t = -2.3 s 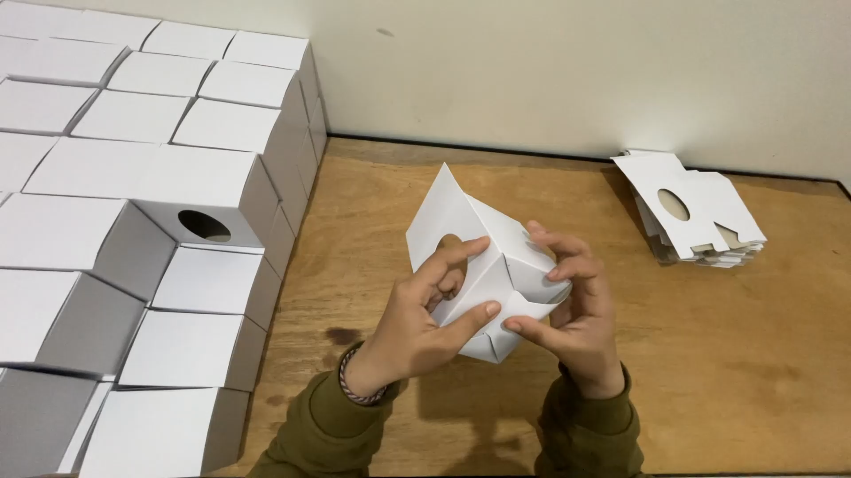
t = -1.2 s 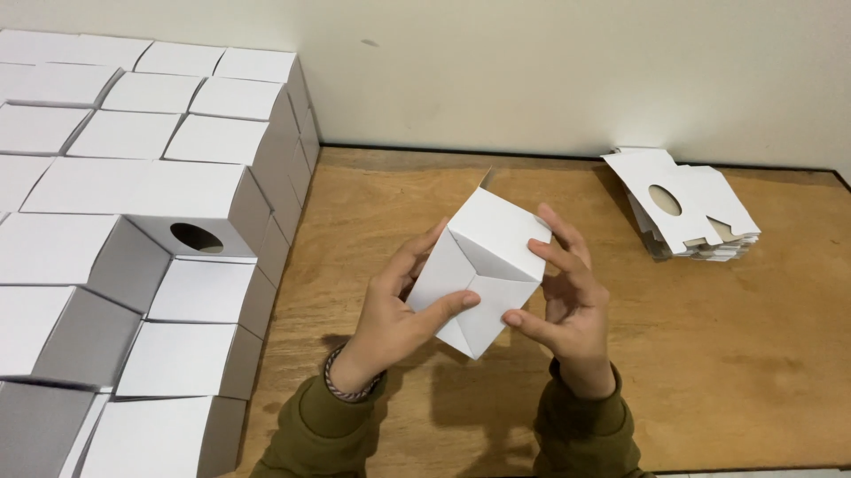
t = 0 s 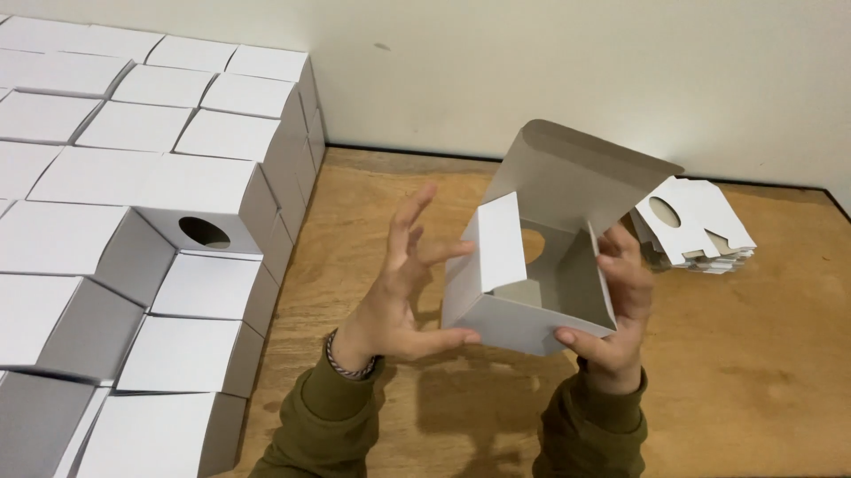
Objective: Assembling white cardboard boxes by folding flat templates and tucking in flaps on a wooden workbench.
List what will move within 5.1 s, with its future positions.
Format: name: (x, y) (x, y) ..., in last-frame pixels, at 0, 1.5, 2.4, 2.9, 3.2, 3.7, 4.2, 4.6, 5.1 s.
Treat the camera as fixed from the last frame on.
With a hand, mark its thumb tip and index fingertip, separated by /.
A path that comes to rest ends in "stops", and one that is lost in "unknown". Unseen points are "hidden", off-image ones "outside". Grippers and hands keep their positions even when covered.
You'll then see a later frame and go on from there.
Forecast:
white cardboard box with oval hole: (532, 272) (501, 324) (504, 279) (491, 242) (475, 251) (481, 262) (483, 260) (484, 263) (487, 250)
left hand: (477, 337)/(471, 253) (458, 366)/(481, 302) (461, 326)/(438, 229) (505, 326)/(440, 187) (480, 315)/(438, 188) (475, 324)/(474, 214) (489, 328)/(489, 224) (490, 345)/(473, 219) (502, 327)/(475, 222)
right hand: (562, 331)/(603, 265) (515, 376)/(513, 300) (528, 327)/(601, 248) (485, 318)/(560, 236) (540, 323)/(536, 258) (496, 287)/(500, 269) (503, 291)/(517, 285) (515, 330)/(508, 289) (499, 306)/(516, 275)

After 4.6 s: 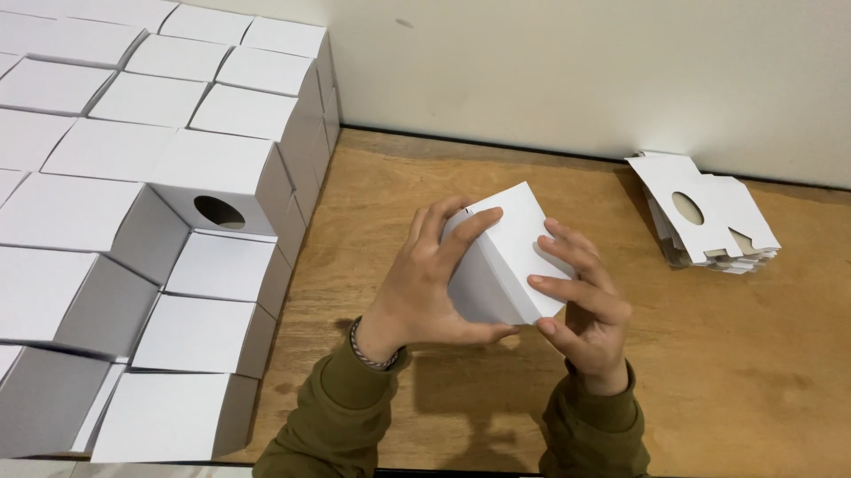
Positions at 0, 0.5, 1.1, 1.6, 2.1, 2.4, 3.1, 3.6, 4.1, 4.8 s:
white cardboard box with oval hole: (505, 256) (510, 243) (535, 240) (531, 293) (484, 232) (277, 246) (207, 231) (199, 232) stops
left hand: (510, 341)/(499, 211) (523, 323)/(501, 214) (548, 343)/(524, 209) (467, 333)/(482, 205) (401, 273)/(405, 230) (229, 288)/(193, 246) (236, 285)/(173, 258) (228, 289)/(142, 283) (603, 253)/(613, 239) (705, 245)/(685, 225)
right hand: (537, 327)/(530, 284) (520, 301)/(540, 270) (531, 296)/(556, 269) (612, 288)/(601, 326) (540, 282)/(572, 239) (343, 289)/(378, 217) (249, 277)/(242, 230) (274, 290)/(274, 225) (652, 250)/(664, 236) (697, 258)/(718, 256)

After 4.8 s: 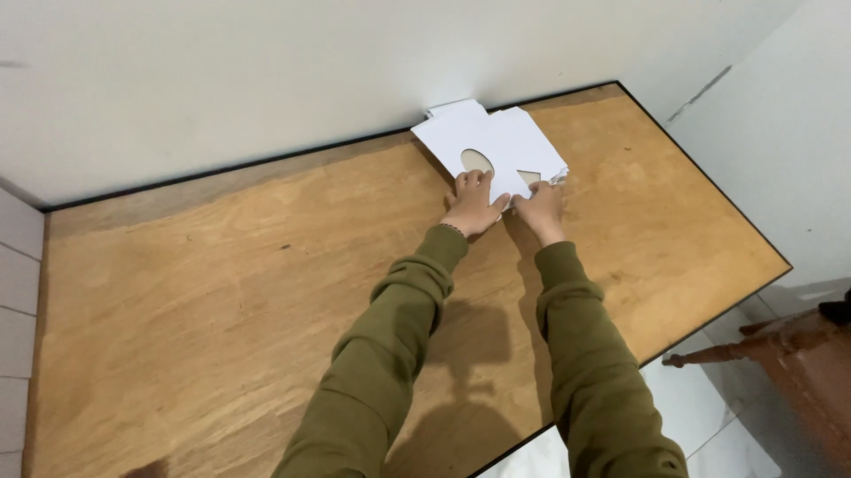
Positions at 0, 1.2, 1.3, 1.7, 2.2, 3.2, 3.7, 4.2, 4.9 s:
white cardboard box template with oval hole: (496, 153) (203, 377) (187, 405) (211, 370) (211, 359) (233, 346) (178, 349) (85, 426) (116, 406)
left hand: (507, 192)/(489, 175) outside/(182, 421) outside/(149, 347) outside/(104, 312) (201, 397)/(67, 308) (178, 465)/(178, 405) (147, 454)/(124, 409) (91, 423)/(110, 413) outside/(98, 446)
right hand: (514, 198)/(531, 189) (232, 373)/(234, 271) (211, 420)/(258, 249) (269, 413)/(289, 255) (285, 407)/(255, 331) (331, 266)/(286, 249) (269, 298)/(270, 244) (261, 437)/(248, 454) (278, 428)/(257, 327)

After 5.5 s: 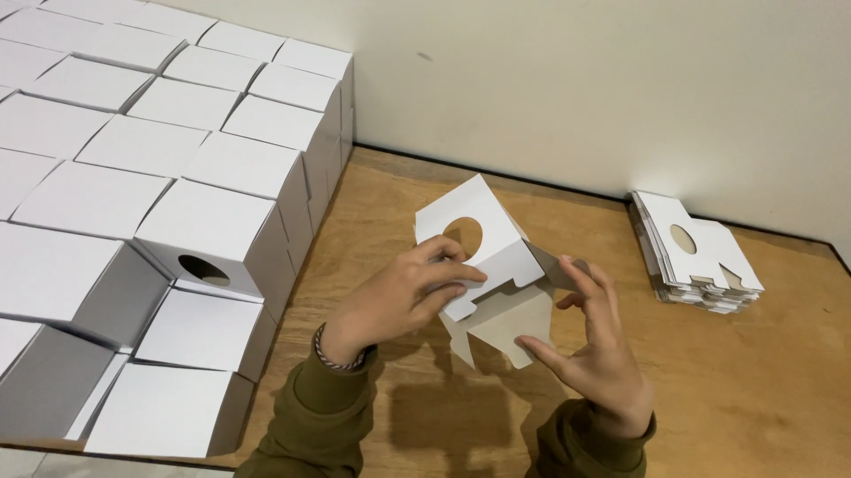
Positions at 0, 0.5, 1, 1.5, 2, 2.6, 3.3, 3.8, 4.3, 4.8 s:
white cardboard box template with oval hole: (489, 270) (461, 272) (495, 286) (499, 278) (499, 275) (477, 287) (507, 290) (498, 323) (498, 288) (473, 278)
left hand: (466, 288)/(486, 280) (434, 291)/(476, 262) (470, 299)/(484, 282) (464, 285)/(464, 293) (460, 280)/(463, 288) (466, 265)/(476, 248) (514, 318)/(489, 241) (443, 321)/(473, 298) (465, 287)/(461, 219) (509, 318)/(471, 228)
right hand: (521, 341)/(561, 263) (513, 303)/(515, 257) (528, 289)/(525, 290) (533, 279)/(534, 289) (535, 277)/(535, 283) (505, 305)/(516, 268) (552, 267)/(555, 254) (560, 321)/(572, 259) (550, 308)/(586, 279) (516, 296)/(528, 280)

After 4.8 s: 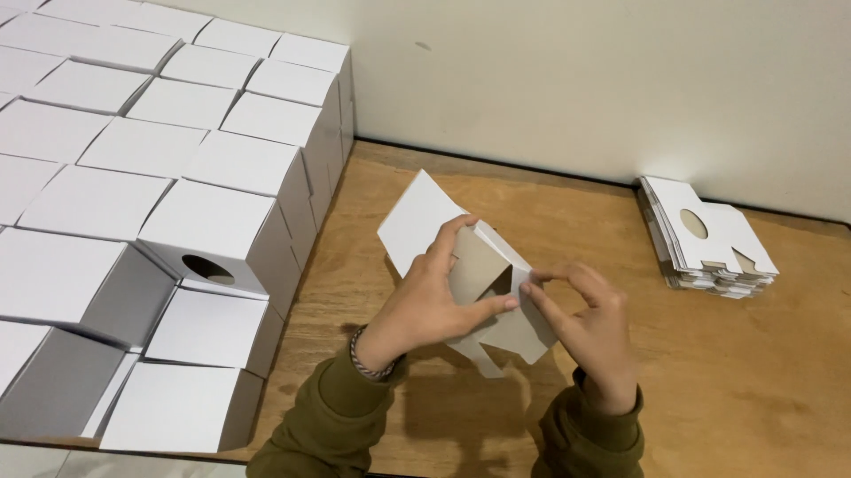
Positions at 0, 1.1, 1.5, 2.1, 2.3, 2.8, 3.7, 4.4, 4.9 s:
white cardboard box template with oval hole: (476, 272) (491, 287) (497, 286) (494, 297) (498, 302) (504, 269) (491, 257) (491, 247) (475, 237)
left hand: (513, 312)/(473, 222) (483, 254)/(476, 258) (463, 253)/(471, 235) (460, 266)/(475, 248) (478, 275)/(479, 258) (464, 237)/(470, 214) (471, 304)/(452, 198) (504, 307)/(481, 197) (473, 255)/(427, 197)
right hand: (521, 290)/(532, 273) (521, 272)/(532, 252) (553, 285)/(566, 248) (547, 276)/(542, 271) (559, 269)/(552, 265) (589, 264)/(565, 243) (554, 264)/(570, 235) (535, 280)/(569, 228) (544, 281)/(525, 252)

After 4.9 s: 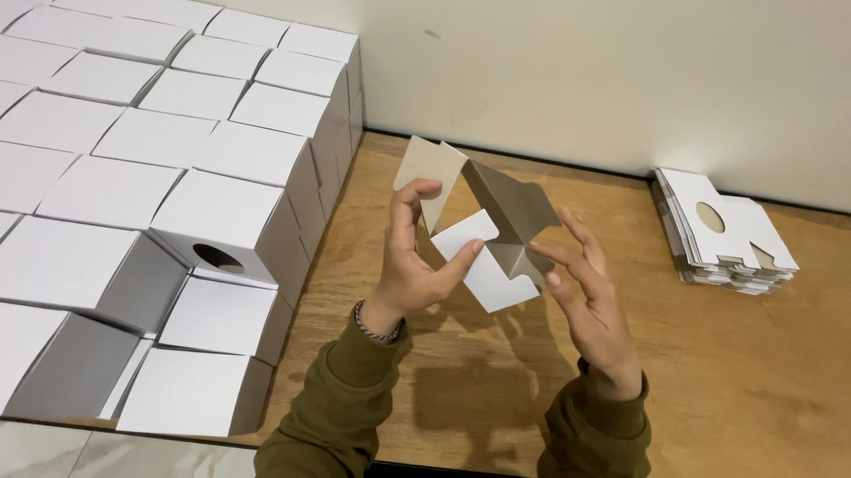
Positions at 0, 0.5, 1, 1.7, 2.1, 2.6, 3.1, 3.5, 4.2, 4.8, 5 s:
white cardboard box template with oval hole: (481, 226) (504, 247) (514, 231) (470, 233) (467, 225) (485, 236) (465, 239) (464, 243) (488, 249) (498, 229) (505, 242)
left hand: (480, 245)/(434, 185) (479, 248)/(463, 180) (480, 207)/(443, 216) (443, 195)/(417, 181) (470, 219)/(448, 202) (488, 245)/(469, 212) (474, 255)/(461, 216) (476, 256)/(468, 217) (498, 267)/(485, 227) (495, 283)/(503, 223) (484, 272)/(492, 221)
right hand: (552, 272)/(533, 242) (553, 269)/(581, 239) (551, 264)/(540, 239) (487, 283)/(491, 265) (553, 259)/(587, 222) (540, 268)/(525, 271) (516, 275)/(500, 263) (515, 280)/(498, 268) (524, 278)/(545, 254) (558, 262)/(578, 254) (572, 261)/(594, 262)

